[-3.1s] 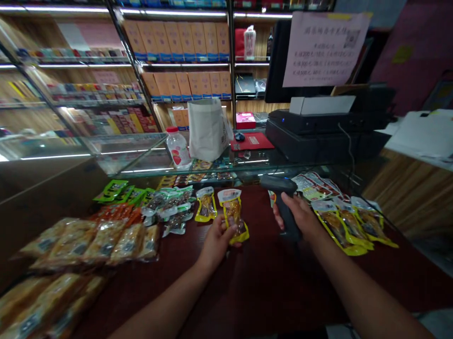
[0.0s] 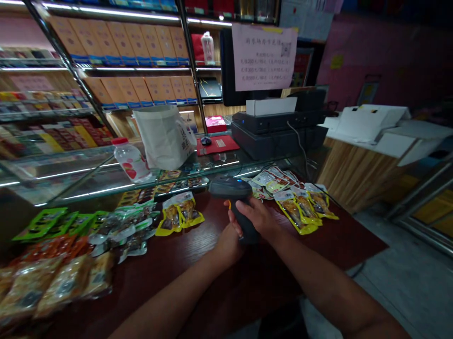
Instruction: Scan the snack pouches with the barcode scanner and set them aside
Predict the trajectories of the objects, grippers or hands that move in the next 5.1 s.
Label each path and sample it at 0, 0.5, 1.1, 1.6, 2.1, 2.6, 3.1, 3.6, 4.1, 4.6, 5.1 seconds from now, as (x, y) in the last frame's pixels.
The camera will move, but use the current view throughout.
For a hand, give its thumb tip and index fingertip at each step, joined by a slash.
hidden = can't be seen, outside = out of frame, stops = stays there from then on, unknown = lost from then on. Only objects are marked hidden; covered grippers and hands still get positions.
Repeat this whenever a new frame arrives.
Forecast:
dark handheld barcode scanner: (237, 201) (266, 187) (259, 186) (222, 231) (217, 246) (222, 252) (241, 255) (269, 248) (392, 257) (383, 262) (288, 246)
yellow snack pouch: (293, 212) (270, 218) (239, 226) (178, 246) (174, 237) (176, 237) (173, 223) (171, 212) (169, 221) stops
yellow snack pouch: (306, 207) (306, 207) (306, 207) (306, 207) (306, 207) (306, 207) (306, 207) (306, 207) (303, 204) (281, 213) (219, 225)
right hand: (235, 202)/(229, 207) (272, 192)/(250, 195) (254, 191)/(250, 196) (208, 232)/(218, 234) (206, 250)/(211, 263) (212, 254)/(216, 269) (233, 254)/(234, 263) (261, 248)/(259, 258) (372, 252)/(359, 246) (370, 259)/(355, 256) (280, 256)/(277, 261)

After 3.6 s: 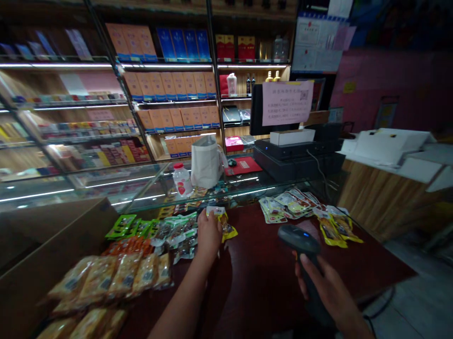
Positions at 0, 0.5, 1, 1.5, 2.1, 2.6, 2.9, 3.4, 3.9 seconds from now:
dark handheld barcode scanner: (304, 254) (409, 267) (402, 271) (320, 253) (291, 243) (294, 245) (299, 248) (302, 251) (308, 255)
yellow snack pouch: (329, 229) (326, 223) (305, 229) (257, 234) (245, 228) (245, 227) (214, 222) (209, 224) (204, 228)
left hand: (220, 223)/(219, 213) (328, 235)/(317, 225) (304, 233)/(304, 234) (260, 249)/(249, 249) (247, 244)/(237, 248) (244, 243)/(234, 246) (215, 231)/(208, 231) (200, 229)/(197, 228) (198, 231)/(193, 231)
right hand: (299, 252)/(295, 263) (390, 261)/(382, 259) (389, 266)/(379, 268) (315, 259)/(311, 266) (285, 246)/(284, 254) (288, 247)/(287, 258) (294, 252)/(291, 260) (296, 255)/(294, 265) (302, 258)/(299, 270)

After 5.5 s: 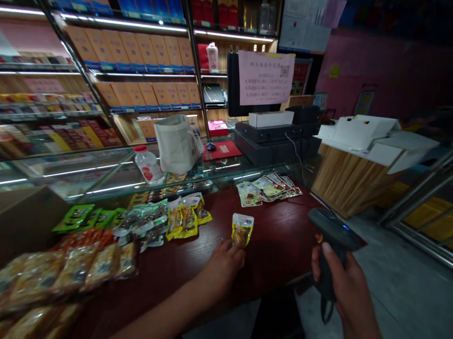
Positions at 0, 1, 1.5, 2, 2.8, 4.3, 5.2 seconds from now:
dark handheld barcode scanner: (334, 245) (284, 243) (275, 244) (245, 247) (252, 247) (275, 244) (292, 246)
yellow snack pouch: (241, 234) (233, 253) (215, 249) (203, 237) (177, 213) stops
left hand: (240, 263)/(247, 258) (237, 271)/(230, 243) (220, 262)/(218, 257) (209, 250)/(207, 246) (184, 224)/(181, 220) (208, 207)/(207, 201) (243, 207)/(245, 209)
right hand: (323, 242)/(317, 240) (275, 246)/(275, 252) (266, 249)/(266, 254) (243, 249)/(241, 272) (248, 247)/(244, 257) (273, 245)/(266, 249) (291, 244)/(282, 251)

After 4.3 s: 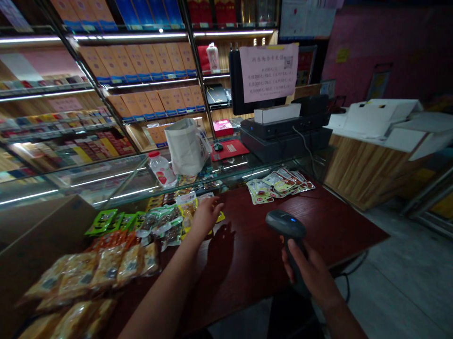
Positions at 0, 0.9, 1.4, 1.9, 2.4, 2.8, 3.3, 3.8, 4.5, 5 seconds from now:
dark handheld barcode scanner: (291, 238) (309, 240) (297, 238) (301, 236) (293, 234) (292, 231) (266, 255) (263, 258) (268, 261) (268, 263)
pale green and white snack pouch: (259, 191) (261, 194) (251, 221) (254, 230) (257, 250) (258, 258) (235, 237) (233, 237) (182, 284) (175, 273)
left hand: (221, 205)/(219, 199) (255, 204)/(257, 205) (243, 229)/(240, 227) (247, 243)/(241, 232) (253, 274)/(255, 269) (251, 274)/(254, 288) (231, 258)/(233, 275) (227, 260)/(230, 274) (177, 300)/(177, 315) (172, 288)/(165, 299)
right hand: (289, 239)/(282, 244) (308, 238)/(298, 246) (295, 238)/(289, 241) (292, 238)/(292, 239) (273, 244)/(281, 249) (274, 240)/(282, 242) (265, 261)/(262, 279) (262, 264)/(261, 288) (265, 263)/(262, 271) (264, 265)/(261, 273)

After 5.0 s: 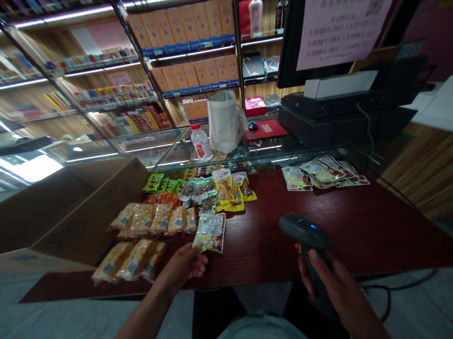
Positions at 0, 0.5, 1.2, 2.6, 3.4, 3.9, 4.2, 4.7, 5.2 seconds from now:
dark handheld barcode scanner: (309, 246) (337, 233) (349, 239) (326, 241) (331, 248) (324, 243) (337, 236) (351, 225) (356, 226)
pale green and white snack pouch: (295, 178) (295, 178) (291, 175) (278, 207) (229, 220) (211, 233) (230, 228) stops
left hand: (210, 244)/(203, 251) (249, 221)/(247, 229) (289, 174)/(284, 179) (263, 227)/(264, 228) (222, 235)/(219, 235) (200, 236)/(195, 239) (207, 221)/(201, 217) (293, 178)/(280, 176) (289, 188)/(279, 183)
right hand: (308, 247)/(297, 253) (341, 231)/(322, 234) (353, 237)/(332, 239) (335, 247)/(314, 267) (334, 250)/(313, 253) (328, 243)/(310, 243) (343, 235)/(321, 238) (359, 221)/(333, 225) (365, 226)/(337, 227)

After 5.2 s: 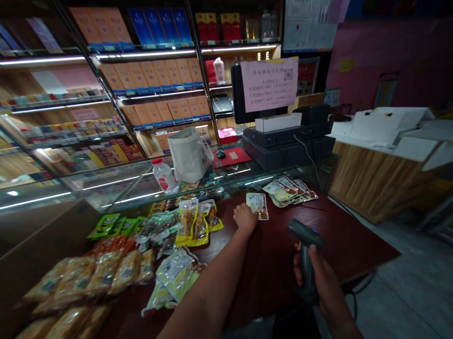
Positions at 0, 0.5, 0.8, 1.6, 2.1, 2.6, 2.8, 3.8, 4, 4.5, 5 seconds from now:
dark handheld barcode scanner: (306, 246) (307, 250) (304, 252) (277, 250) (257, 253) (241, 249) (241, 252) (267, 257) (276, 253) (307, 240) (308, 237)
pale green and white snack pouch: (179, 273) (179, 273) (179, 273) (179, 273) (179, 273) (179, 273) (179, 273) (196, 285) (195, 280) (190, 258) (190, 258)
pale green and white snack pouch: (257, 206) (243, 233) (236, 244) (238, 256) (213, 228) (204, 228) (193, 235) (154, 285) (161, 276) (165, 271) (165, 271)
left hand: (256, 213)/(248, 210) (239, 242)/(232, 225) (235, 249)/(229, 237) (232, 271)/(236, 271) (208, 252)/(213, 253) (199, 253)/(205, 250) (189, 260)/(192, 260) (194, 310)/(206, 285) (180, 302)/(198, 284) (264, 231)/(268, 224) unknown
right hand: (310, 245)/(294, 249) (309, 248)/(296, 249) (304, 250)/(293, 253) (275, 254)/(270, 263) (257, 255)/(250, 272) (239, 251)/(237, 269) (241, 255)/(237, 270) (265, 254)/(258, 258) (275, 251)/(266, 256) (310, 233)/(296, 239) (313, 232)/(296, 238)

